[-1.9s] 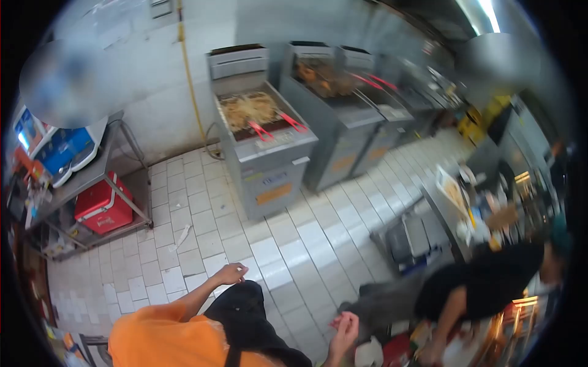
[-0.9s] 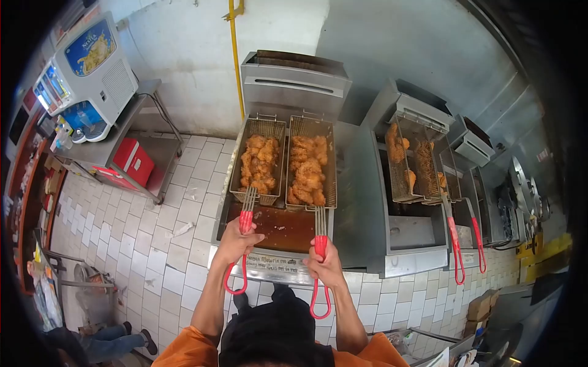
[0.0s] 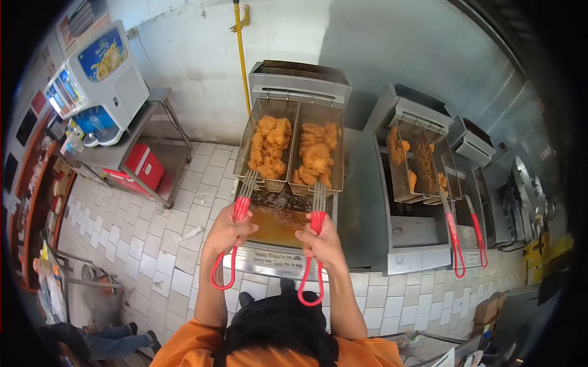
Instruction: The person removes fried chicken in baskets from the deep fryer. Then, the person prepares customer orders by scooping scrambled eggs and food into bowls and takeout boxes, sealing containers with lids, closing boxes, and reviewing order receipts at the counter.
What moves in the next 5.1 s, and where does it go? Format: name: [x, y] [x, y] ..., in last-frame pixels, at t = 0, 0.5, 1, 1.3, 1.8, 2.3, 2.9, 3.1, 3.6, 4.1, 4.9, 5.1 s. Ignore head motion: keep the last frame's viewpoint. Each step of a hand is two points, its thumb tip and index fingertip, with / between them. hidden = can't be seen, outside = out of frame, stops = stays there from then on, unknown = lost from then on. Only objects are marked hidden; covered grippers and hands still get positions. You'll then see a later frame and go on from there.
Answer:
wire fryer basket with red handle: [268, 145] [209, 196] hidden hidden hidden hidden hidden hidden hidden hidden hidden hidden
wire fryer basket with red handle: [318, 151] [250, 205] hidden hidden hidden hidden hidden hidden hidden hidden hidden hidden
left hand: [258, 226]/[250, 214] [201, 285]/[209, 273] outside unknown
right hand: [296, 231]/[307, 214] [258, 293]/[259, 293] outside/[135, 366] outside unknown

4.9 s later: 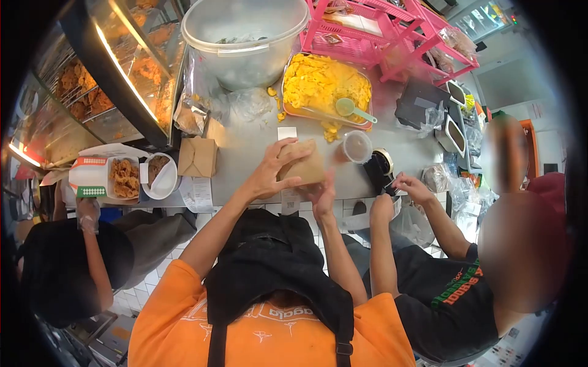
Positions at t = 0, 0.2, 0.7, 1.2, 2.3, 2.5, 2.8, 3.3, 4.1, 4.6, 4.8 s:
brown kraft takeout box: [301, 163] [298, 161] [232, 160] [370, 131] [414, 150] stops
white and orange printed food box: [308, 186] [297, 175] [261, 141] hidden [400, 148] stops
paper order receipt: [288, 188] [288, 188] [287, 158] [415, 168] [425, 138] stops
clear lidded cup of brown sauce: [356, 147] [356, 147] [356, 147] [356, 147] [356, 147] [356, 147] [357, 143] [443, 146] [433, 150] stops
brown kraft takeout box: [198, 157] [198, 157] [198, 157] [198, 157] [198, 157] [198, 157] [198, 157] [198, 157] [198, 157] [193, 158] [282, 141]
paper order receipt: [201, 194] [201, 194] [201, 194] [201, 194] [201, 194] [201, 194] [201, 194] [201, 194] [201, 194] [200, 187] [268, 175]
left hand: [301, 187]/[306, 149] [301, 174]/[286, 134] [216, 164]/[225, 148] [374, 121]/[363, 94] [322, 198]/[324, 183] [257, 209]/[257, 198] [268, 207]/[270, 197] [302, 193]/[303, 185] [283, 207]/[279, 201] [213, 198]/[207, 191] [262, 197]/[262, 184]
right hand: [327, 170]/[314, 163] [319, 165]/[315, 159] [289, 163]/[298, 148] [416, 186]/[418, 179] [437, 152]/[439, 145] [397, 147]/[409, 136] [352, 152]/[369, 126] [433, 150]/[450, 135] [417, 174]/[439, 158] [207, 177]/[201, 137] [284, 161]/[286, 123]

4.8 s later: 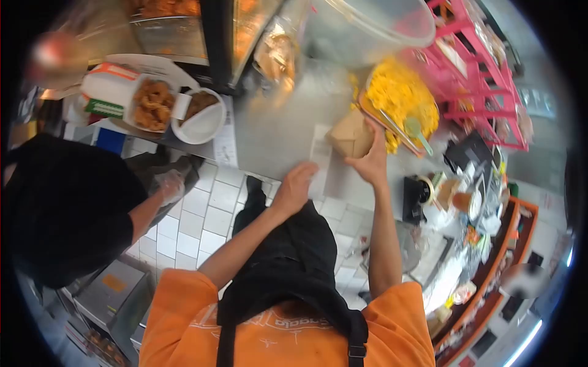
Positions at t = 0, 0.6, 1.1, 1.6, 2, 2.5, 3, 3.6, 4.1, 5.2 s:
brown kraft takeout box: [449, 193] [449, 193] [449, 193] [449, 193] [449, 193] [449, 193] [451, 203] [459, 218] stops
white and orange printed food box: [438, 183] [438, 183] [438, 183] [438, 183] [438, 183] [438, 183] [444, 196] [457, 210] [455, 214] [455, 214]
paper order receipt: [459, 191] [459, 191] [459, 191] [459, 191] [459, 191] [459, 191] [454, 209] [470, 216] stops
clear lidded cup of brown sauce: [466, 202] [466, 202] [466, 202] [466, 202] [466, 202] [466, 202] [471, 203] [476, 225] stops
brown kraft takeout box: [352, 135] [349, 133] [346, 128] [362, 105] [357, 111] [334, 127] [334, 127] [334, 127] [340, 133] [433, 198]
paper order receipt: [319, 161] [318, 159] [318, 161] [318, 166] [318, 166] [318, 166] [318, 166] [318, 166] hidden [478, 214]
left hand: [306, 181]/[312, 169] [314, 185]/[317, 166] [314, 175]/[312, 146] [313, 174]/[305, 142] [313, 173]/[306, 142] [349, 183]/[341, 154] [477, 201]/[462, 188] [478, 224]/[467, 205] [405, 178]/[408, 157] [432, 207]/[448, 196]
right hand: [346, 156]/[366, 120] [388, 228]/[411, 210] [345, 147]/[360, 108] [353, 126]/[385, 91] [351, 133]/[382, 97] [443, 230]/[456, 231] [465, 212]/[465, 203] [465, 229]/[464, 224] [453, 264]/[454, 255] [470, 232]/[486, 216]

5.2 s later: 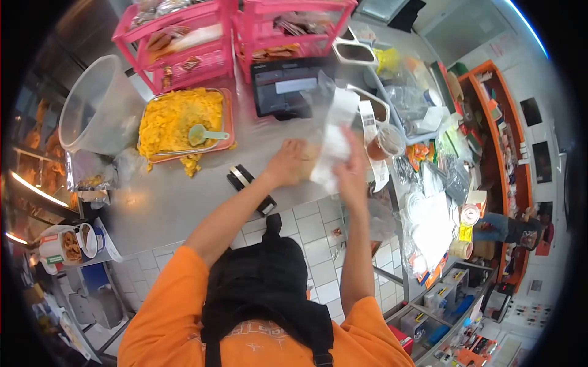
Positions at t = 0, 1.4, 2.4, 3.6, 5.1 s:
paper order receipt: [334, 138] hidden [313, 186] stops
paper order receipt: [107, 241] [119, 238] [226, 195] [221, 191] [217, 192]
blue and white paper bowl: [90, 240] [97, 241] [143, 203] stops
white divided insert tray with meat: [87, 240] [92, 243] [107, 219] stops
black tape dispenser: [251, 189] [251, 189] [250, 189] [250, 183] [229, 184]
left hand: [299, 175]/[307, 149] [97, 257]/[95, 253] [228, 218]/[224, 193] [233, 224]/[213, 185] [146, 261]/[139, 255]
right hand: [340, 169]/[345, 130] [129, 247]/[122, 240] [259, 211]/[277, 187] [248, 205]/[280, 181] [281, 215]/[297, 200]

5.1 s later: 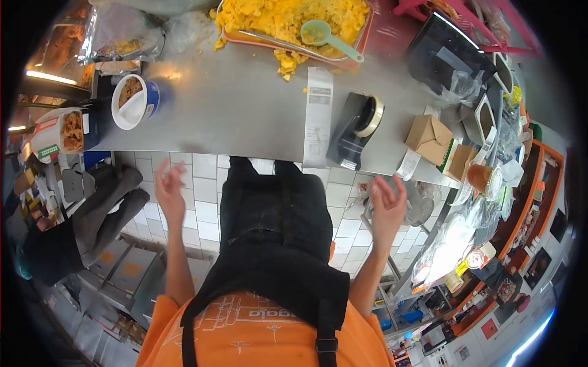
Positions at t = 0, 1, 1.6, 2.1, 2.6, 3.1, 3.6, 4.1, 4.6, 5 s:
white divided insert tray with meat: [130, 102] [130, 102] [146, 90] [165, 104] [144, 103] [124, 106] [194, 93] stops
small clear packet of seaweed: hidden hidden hidden hidden outside [165, 36] hidden hidden hidden hidden
left hand: [172, 170]/[163, 157] [177, 106]/[173, 95] [130, 97]/[127, 88] [152, 122]/[151, 109] [138, 123]/[135, 108] [116, 115]/[111, 110] [176, 103]/[181, 92] [181, 104]/[186, 91] [278, 37]/[294, 57] [279, 38]/[294, 52]
right hand: [376, 186]/[394, 176] [337, 39]/[343, 32] [358, 36]/[360, 26] outside outside [173, 16]/[172, 18] [325, 43]/[339, 33] [327, 41]/[338, 37] [318, 41]/[318, 39] [323, 39]/[325, 41]

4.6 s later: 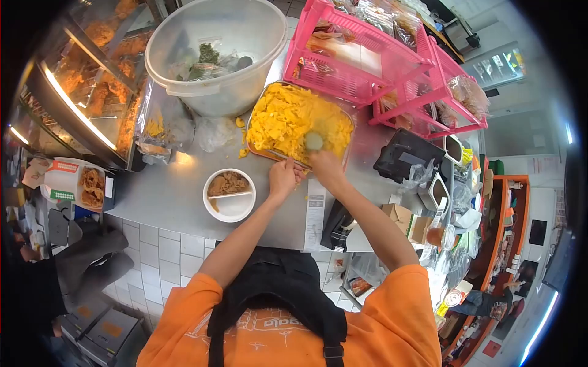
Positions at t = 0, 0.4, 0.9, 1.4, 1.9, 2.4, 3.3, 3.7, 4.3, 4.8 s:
light green plastic scoop: [314, 142] [316, 150] [314, 146] [326, 133] [286, 156] [247, 194] [319, 150] stops
clear plastic sauce packet: hidden hidden hidden hidden hidden hidden hidden hidden [471, 132] [441, 114]
left hand: [290, 155]/[300, 171] [291, 156]/[300, 168] [292, 157]/[300, 166] [293, 184]/[300, 196] [208, 211]/[202, 200] [215, 207]/[209, 196] [305, 239]/[309, 223] [307, 242]/[311, 222] [293, 232]/[294, 225] [261, 266]/[260, 266]
right hand: [318, 160]/[317, 157] [322, 160]/[323, 161] [329, 155]/[325, 157] [340, 151]/[336, 148] [305, 176]/[296, 173] [269, 223]/[255, 208] [353, 232]/[377, 223] [327, 244]/[358, 234] [468, 161]/[467, 155] [431, 123]/[431, 121]

